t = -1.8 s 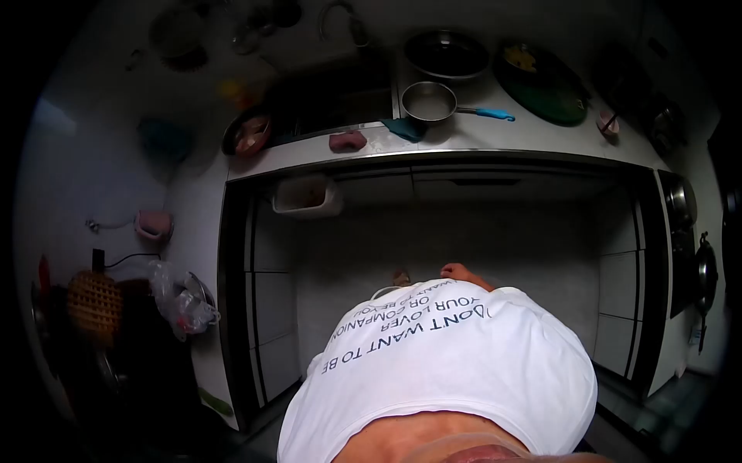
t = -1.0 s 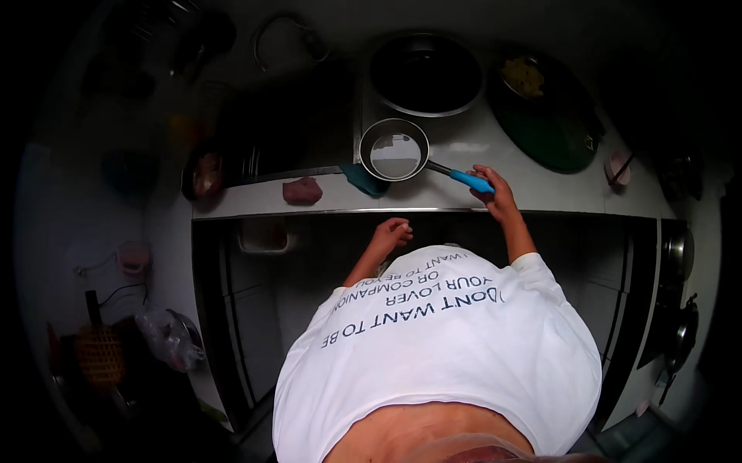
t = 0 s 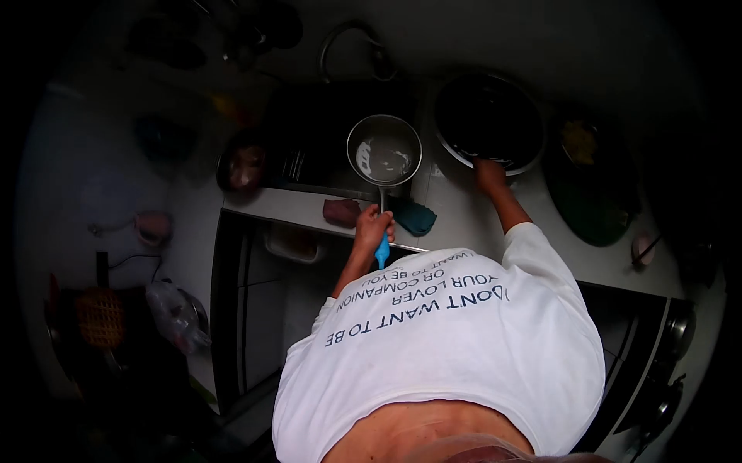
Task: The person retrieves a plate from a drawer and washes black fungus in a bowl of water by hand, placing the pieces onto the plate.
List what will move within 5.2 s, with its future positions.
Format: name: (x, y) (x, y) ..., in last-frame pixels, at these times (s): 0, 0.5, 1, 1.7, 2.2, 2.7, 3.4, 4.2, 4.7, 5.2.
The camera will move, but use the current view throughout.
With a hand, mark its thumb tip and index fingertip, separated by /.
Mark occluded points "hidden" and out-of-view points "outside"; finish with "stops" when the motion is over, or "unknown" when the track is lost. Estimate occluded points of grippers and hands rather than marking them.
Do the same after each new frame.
small steel saucepan with blue handle: (384, 150) (407, 123) (419, 136) (451, 144) (444, 112) (420, 110) (474, 168) (460, 101) (472, 118) (467, 152)
large steel bowl: (489, 123) (486, 173) (487, 191) (488, 179) (485, 177) (483, 180) (483, 184) (483, 183) (479, 178) (461, 172)
left hand: (392, 213)/(388, 212) (390, 187)/(390, 184) (403, 197)/(403, 196) (423, 204)/(418, 185) (415, 177)/(409, 156) (406, 154)/(399, 148) (428, 193)/(432, 187) (414, 151)/(413, 135) (434, 170)/(441, 167) (417, 211)/(428, 204)
right hand: (477, 170)/(476, 165) (473, 232)/(471, 225) (466, 252)/(464, 247) (465, 236)/(462, 224) (464, 236)/(462, 222) (485, 248)/(476, 236) (483, 251)/(477, 239) (482, 250)/(478, 238) (447, 235)/(448, 229) (420, 216)/(420, 212)

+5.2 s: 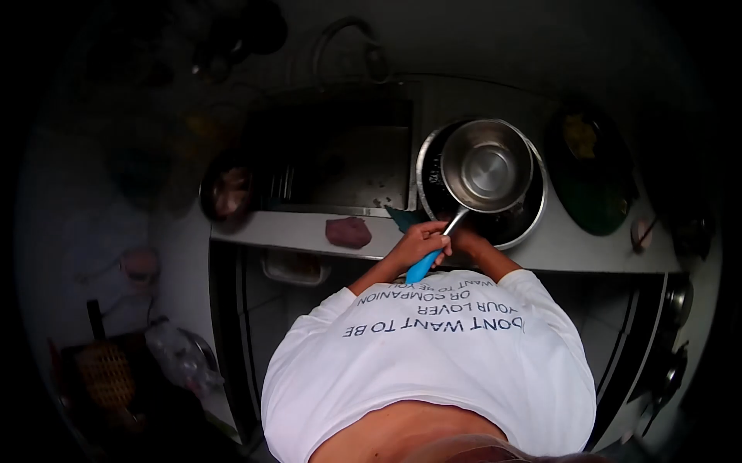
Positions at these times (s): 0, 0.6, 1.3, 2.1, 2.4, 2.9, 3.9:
small steel saucepan with blue handle: (487, 166) (529, 181) (559, 215) (535, 152) (526, 150) stops
large steel bowl: (480, 185) (493, 201) (492, 191) (457, 187) (456, 181) stops
left hand: (447, 238)/(455, 227) (520, 259)/(521, 247) (496, 251)/(500, 247) (453, 240)/(446, 220) (452, 208)/(454, 193) (455, 184)/(452, 195) (458, 182)/(457, 175)
right hand: (438, 235)/(438, 230) (535, 233)/(519, 231) (571, 255)/(569, 256) (557, 180)/(556, 173) (482, 187)/(479, 162) (473, 190)/(469, 192) (484, 179)/(478, 169)

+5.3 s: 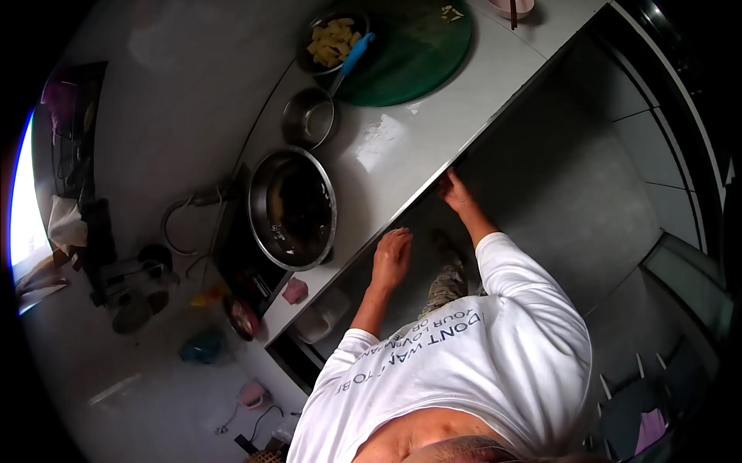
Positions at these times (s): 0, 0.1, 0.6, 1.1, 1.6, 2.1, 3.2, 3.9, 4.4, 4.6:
dish rack drawer with black front: (438, 189) (439, 189) (484, 223) (499, 234) (494, 232) (491, 238) hidden hidden hidden hidden
white floral plate: hidden hidden hidden hidden hidden (426, 250) (215, 269) (357, 180) (387, 142) (382, 145)
left hand: (407, 243)/(409, 237) (410, 241)/(412, 236) (425, 230)/(423, 222) (417, 209)/(428, 216) (388, 219)/(392, 217) (418, 273)/(421, 269) (233, 282)/(232, 277) (318, 205)/(329, 198) (274, 166)/(257, 160) (295, 196)/(283, 184)
right hand: (447, 168)/(445, 170) (449, 168)/(447, 172) (496, 217)/(498, 224) (509, 235)/(507, 235) (508, 233)/(505, 230) (506, 229)/(502, 232) (450, 164)/(445, 165) (386, 192)/(386, 171) (408, 152)/(407, 141) (400, 153)/(403, 144)

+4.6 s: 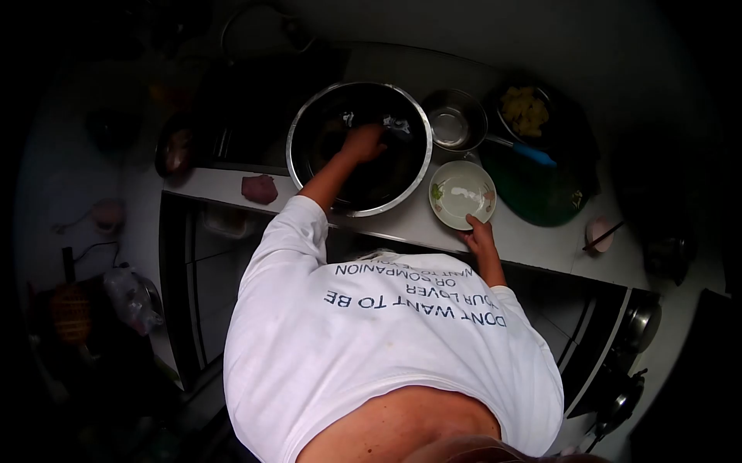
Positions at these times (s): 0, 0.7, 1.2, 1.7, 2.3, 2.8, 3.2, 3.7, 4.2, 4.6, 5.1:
black fungus piece: hidden (360, 167) (347, 162) (346, 163) (339, 161) (353, 158) (348, 153) (351, 156) (343, 156) (342, 157) (336, 159)
left hand: (383, 148)/(384, 128) (347, 165)/(350, 159) (337, 159)/(341, 155) (335, 156)/(342, 156) (336, 158)/(339, 152) (349, 158)/(349, 155) (342, 154)/(345, 152) (346, 161)/(349, 154) (339, 150)/(339, 154) (338, 156)/(340, 154) (319, 151)/(333, 139)
right hand: (468, 215)/(470, 209) (379, 163)/(383, 154) (358, 165)/(358, 157) (355, 162)/(355, 164) (353, 158)/(352, 155) (357, 152)/(358, 155) (348, 151)/(350, 153) (351, 153)/(354, 154) (350, 150)/(346, 156) (351, 147)/(344, 153) (359, 164)/(356, 159)

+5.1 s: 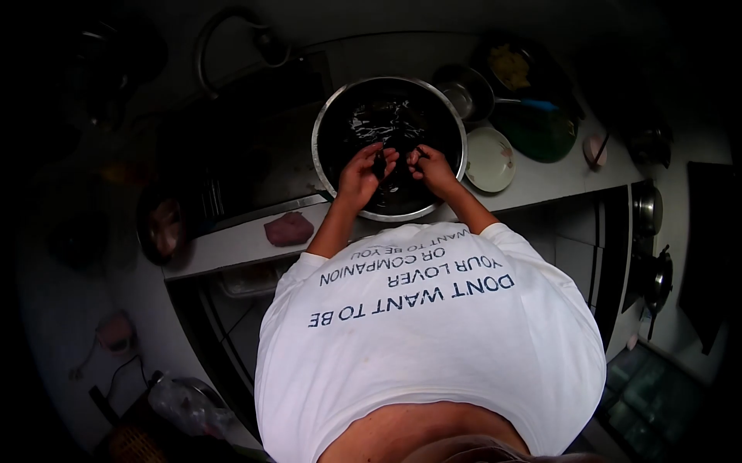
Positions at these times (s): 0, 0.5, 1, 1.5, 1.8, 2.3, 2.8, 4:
left hand: (372, 162)/(382, 145) (387, 164)/(387, 142) (382, 173)/(384, 144) (380, 159)/(377, 136) (388, 163)/(389, 158) (388, 165)/(388, 157) (386, 166)/(382, 160) (397, 168)/(394, 162)
right hand: (415, 162)/(413, 159) (400, 156)/(404, 156) (404, 150)/(404, 148) (389, 159)/(387, 155) (402, 151)/(400, 147) (400, 158)/(404, 154) (392, 168)/(389, 160) (403, 149)/(396, 156)

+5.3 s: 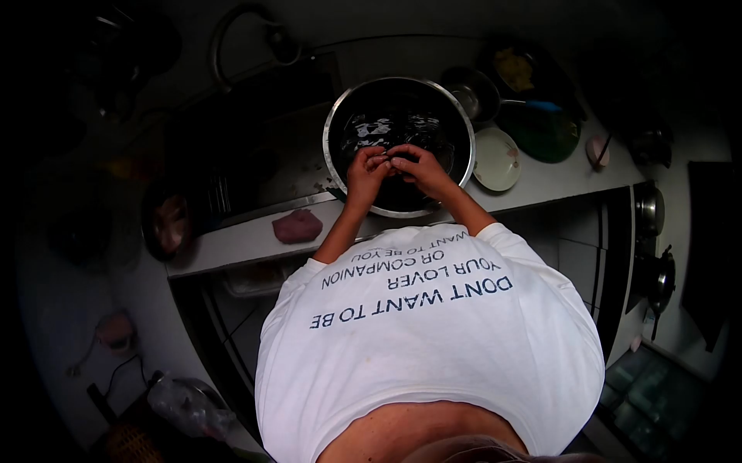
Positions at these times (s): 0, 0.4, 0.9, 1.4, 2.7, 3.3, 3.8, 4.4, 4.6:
black fungus piece: (390, 162) (406, 158) (497, 148) (495, 167) stops
left hand: (386, 162)/(382, 150) (374, 164)/(371, 156) (414, 181)/(412, 163) (432, 177)/(432, 173) (392, 165)/(385, 163) (385, 171)/(382, 165) (397, 175)/(387, 166) (418, 179)/(410, 168) (418, 179)/(408, 167)
right hand: (399, 155)/(393, 154) (403, 147)/(402, 147) (489, 144)/(488, 142) (519, 131)/(512, 123) (418, 149)/(408, 147) (403, 156)/(398, 159) (404, 170)/(403, 168) (418, 171)/(415, 168) (418, 164)/(413, 162)

